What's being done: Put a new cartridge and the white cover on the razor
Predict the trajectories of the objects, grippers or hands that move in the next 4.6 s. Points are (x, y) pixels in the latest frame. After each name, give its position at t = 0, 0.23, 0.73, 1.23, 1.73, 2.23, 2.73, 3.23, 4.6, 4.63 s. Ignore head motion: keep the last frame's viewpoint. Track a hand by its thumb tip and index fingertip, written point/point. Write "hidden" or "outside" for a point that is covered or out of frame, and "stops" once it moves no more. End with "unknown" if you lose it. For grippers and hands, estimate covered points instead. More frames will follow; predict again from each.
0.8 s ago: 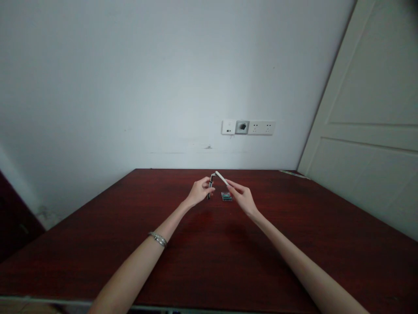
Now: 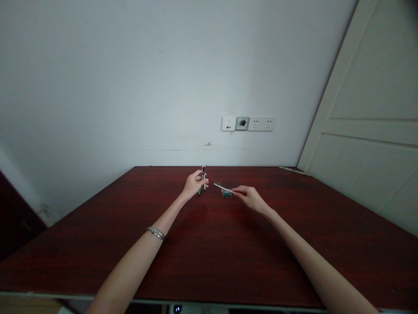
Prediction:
white toothbrush: (230, 191) (227, 201) stops
green and black razor cartridge: hidden hidden hidden hidden hidden hidden (226, 191) (224, 183) (216, 185) (216, 185)
left hand: (209, 180)/(206, 176) (208, 178)/(205, 175) (212, 183)/(211, 178) stops
right hand: (234, 193)/(230, 192) (230, 202)/(226, 201) (228, 205)/(225, 204) (228, 206)/(224, 206) (231, 187)/(227, 188) (227, 191)/(224, 193) (226, 192)/(226, 194) (226, 183)/(225, 184) (218, 185)/(218, 185) (218, 185)/(218, 185)

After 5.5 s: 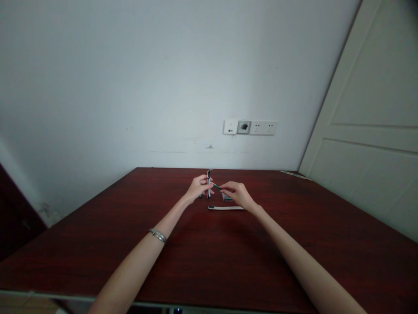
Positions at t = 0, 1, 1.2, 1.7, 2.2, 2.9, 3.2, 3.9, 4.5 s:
silver and black razor handle: (209, 184) (209, 186) (213, 188) (216, 195) stops
green and black razor cartridge: (217, 186) (222, 176) (221, 176) (219, 181) (219, 183) stops
left hand: (214, 185)/(212, 181) (216, 188)/(211, 184) (219, 192)/(215, 187) (222, 199)/(215, 196) (220, 200)/(218, 198) (220, 199)/(218, 199) stops
right hand: (221, 191)/(219, 189) (226, 177)/(225, 176) (225, 177)/(224, 176) (224, 182)/(223, 180) (224, 184)/(222, 182) (223, 185)/(221, 183) (223, 185)/(221, 183) stops

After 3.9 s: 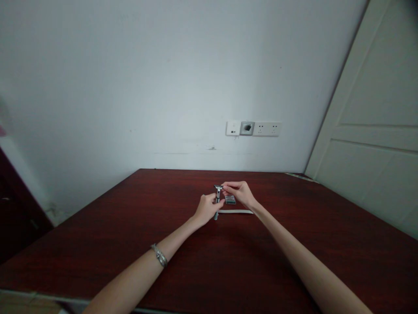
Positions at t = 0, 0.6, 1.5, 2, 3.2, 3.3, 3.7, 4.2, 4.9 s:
silver and black razor handle: (217, 201) (216, 200) (213, 188) (216, 190) (214, 200) stops
green and black razor cartridge: (219, 187) (218, 186) (213, 172) (216, 178) (212, 189) stops
green and black razor cartridge: (202, 198) (202, 198) (202, 198) (202, 198) (202, 198) (201, 196) (205, 190) (216, 190) (219, 184)
left hand: (224, 201)/(220, 205) (223, 200)/(220, 203) (220, 183)/(219, 186) (210, 181)/(210, 182) (202, 200)/(207, 193) (202, 200)/(207, 193) (206, 195)/(209, 183) (217, 195)/(221, 179) (217, 186)/(217, 183)
right hand: (224, 188)/(221, 186) (223, 187)/(220, 183) (214, 195)/(216, 201) (216, 195)/(219, 199) (217, 192)/(222, 200) (221, 190)/(225, 198) (225, 187)/(224, 191) (220, 187)/(219, 189) (221, 181)/(220, 184)

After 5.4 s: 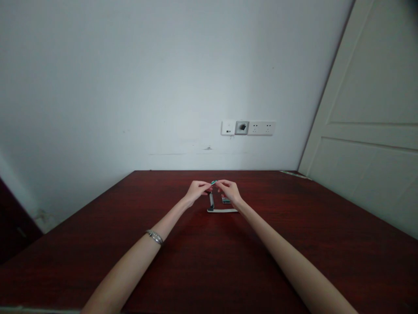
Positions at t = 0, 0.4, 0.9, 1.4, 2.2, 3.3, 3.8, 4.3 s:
green and black razor cartridge: (214, 183) (213, 185) (213, 188) (227, 193) stops
left hand: (212, 185)/(213, 186) (209, 186)/(210, 188) (211, 189)/(211, 192) (209, 189)/(209, 192) stops
right hand: (216, 182)/(215, 184) (216, 186)/(215, 182) (216, 190)/(215, 189) (231, 194)/(231, 194) (230, 198)/(229, 198) (226, 197)/(225, 198) (226, 197)/(226, 198) (230, 194)/(229, 195)

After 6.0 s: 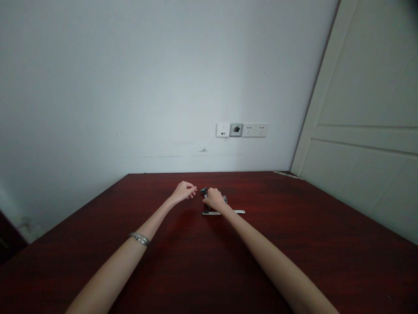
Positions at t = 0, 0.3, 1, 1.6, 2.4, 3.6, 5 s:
silver and black razor handle: (206, 199) (220, 189) (266, 199) stops
white toothbrush: (223, 212) (223, 212) (223, 212) (225, 211) (247, 196) (280, 203) (281, 202)
clear cartridge case: (224, 200) (224, 200) (224, 200) (224, 200) (224, 200) (225, 197) (283, 198)
green and black razor cartridge: (203, 190) (216, 180) (258, 190) stops
left hand: (197, 188)/(197, 192) (202, 190)/(201, 193) (210, 213)/(210, 207) (205, 196)/(206, 196) (212, 197)/(211, 192) (224, 202)/(224, 192) (219, 194)/(218, 189)
right hand: (205, 201)/(207, 198) (221, 191)/(221, 193) (268, 201)/(266, 203) (236, 212)/(233, 208) (255, 201)/(252, 201) (277, 202)/(279, 203) (289, 204)/(281, 197)

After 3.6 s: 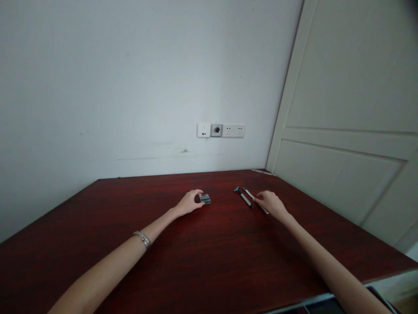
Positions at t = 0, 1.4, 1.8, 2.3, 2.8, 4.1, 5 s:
clear cartridge case: (205, 199) (258, 195) stops
left hand: (204, 204)/(204, 193) (198, 196)/(198, 191) (193, 198)/(193, 194) (178, 200)/(177, 196) (172, 202)/(173, 199) stops
right hand: (253, 199)/(255, 200) (264, 200)/(257, 193) (264, 199)/(256, 193) (246, 183)/(245, 180) (204, 203)/(202, 197) (216, 197)/(212, 194) (245, 199)/(246, 199)

